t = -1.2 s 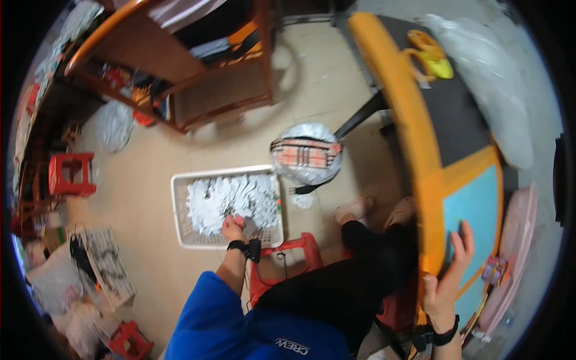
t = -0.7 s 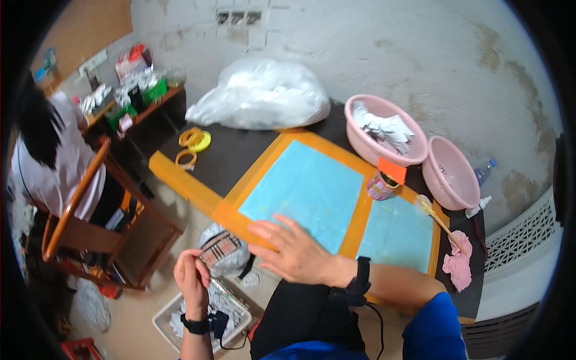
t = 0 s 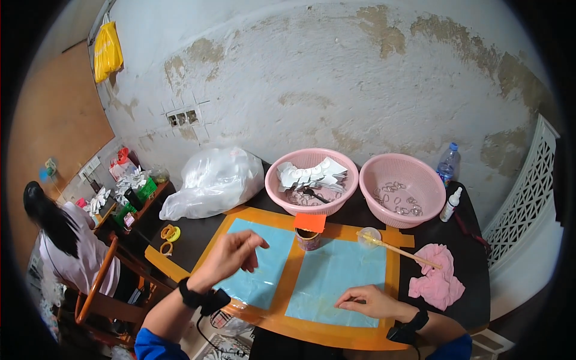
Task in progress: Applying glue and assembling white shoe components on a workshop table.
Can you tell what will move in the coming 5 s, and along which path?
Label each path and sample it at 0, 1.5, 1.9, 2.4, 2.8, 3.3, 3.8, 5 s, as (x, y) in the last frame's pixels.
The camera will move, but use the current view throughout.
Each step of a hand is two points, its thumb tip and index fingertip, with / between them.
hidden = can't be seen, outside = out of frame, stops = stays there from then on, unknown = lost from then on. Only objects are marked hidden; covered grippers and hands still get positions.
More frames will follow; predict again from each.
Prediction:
stack of white shoe components: (321, 173) (324, 175) (321, 167) (336, 275) (326, 276) (314, 293) (325, 299) (268, 288)
left hand: (260, 237)/(263, 251) (302, 180)/(303, 169) (293, 156)/(293, 148) (298, 278)/(308, 268) (299, 295)/(309, 287) (320, 330)/(317, 298) (307, 288)/(314, 264) (220, 270)/(217, 263)
right hand: (342, 307)/(337, 306) (343, 311)/(342, 307) (344, 309)/(343, 306) (342, 318)/(349, 274) (356, 297)/(355, 258) (334, 298)/(334, 275) (336, 304)/(329, 280) (261, 283)/(260, 276)

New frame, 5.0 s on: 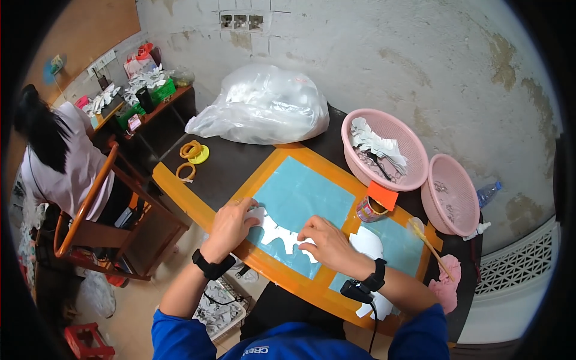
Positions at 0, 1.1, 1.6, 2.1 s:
white notched shoe component: (278, 234) (269, 225) (276, 235) (276, 235)
white notched shoe component: hidden (303, 204) (314, 209) (295, 200)
left hand: (257, 218)/(255, 208) (291, 257)/(292, 243) (293, 231)/(292, 218) (273, 202)/(277, 196)
right hand: (305, 245)/(306, 237) (313, 206)/(314, 201) (306, 197)/(309, 193) (301, 193)/(304, 185)

